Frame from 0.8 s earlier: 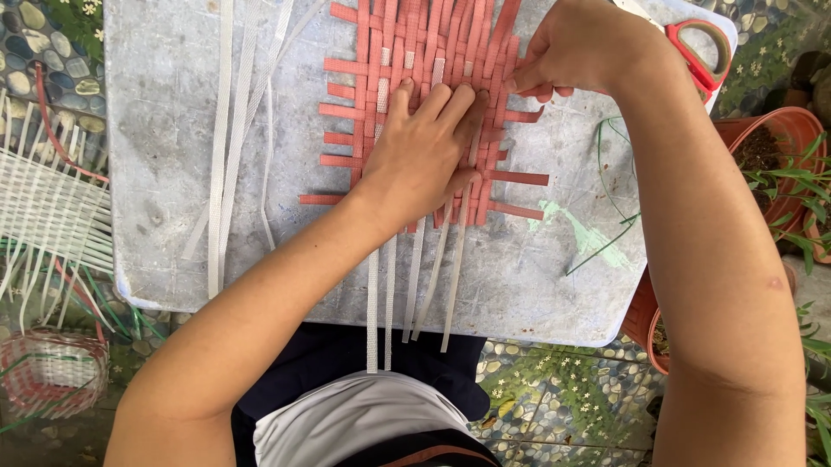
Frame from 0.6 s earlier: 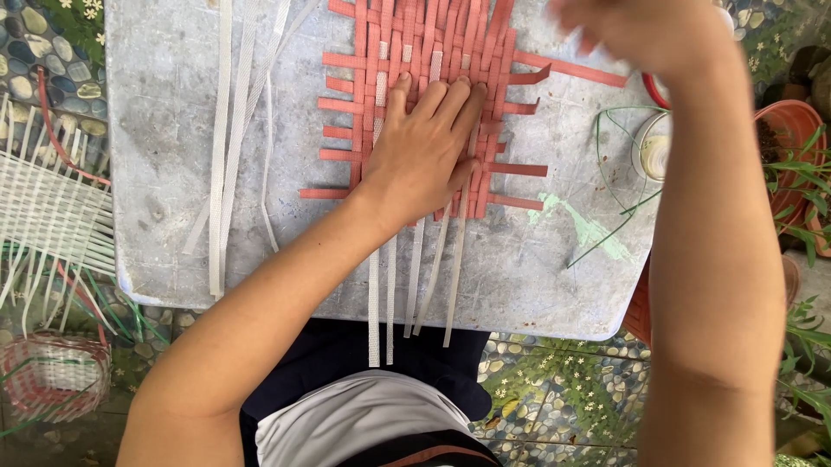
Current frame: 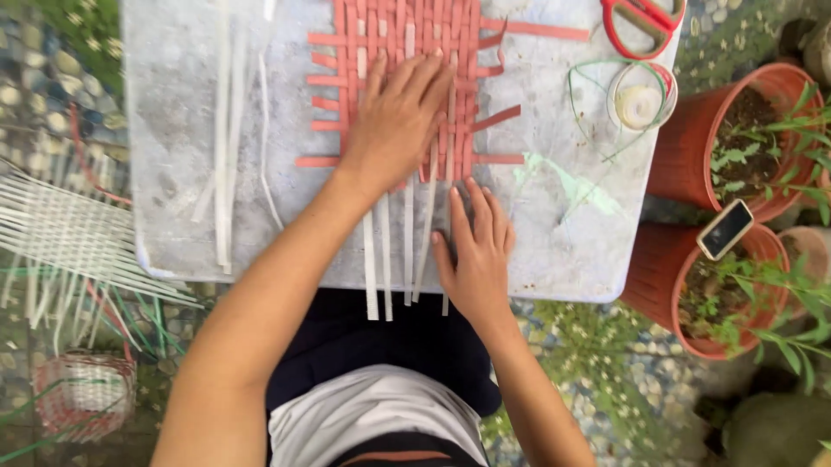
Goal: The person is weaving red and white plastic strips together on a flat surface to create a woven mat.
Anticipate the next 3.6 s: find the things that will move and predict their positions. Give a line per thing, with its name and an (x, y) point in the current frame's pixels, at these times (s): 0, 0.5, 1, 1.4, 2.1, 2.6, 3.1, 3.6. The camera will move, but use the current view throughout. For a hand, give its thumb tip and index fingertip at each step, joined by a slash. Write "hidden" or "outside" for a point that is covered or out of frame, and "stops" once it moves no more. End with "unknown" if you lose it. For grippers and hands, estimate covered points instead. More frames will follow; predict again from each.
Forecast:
left hand: (444, 112)/(453, 66) (434, 125)/(449, 80) (434, 127)/(448, 79) (430, 122)/(446, 79) (442, 169)/(449, 85) (445, 129)/(437, 48) outside outside
right hand: (438, 231)/(452, 192) (456, 228)/(463, 258) (456, 211)/(462, 248) (456, 214)/(465, 235) (439, 217)/(448, 185) (454, 223)/(456, 191) (466, 217)/(464, 196) (398, 261)/(417, 199)

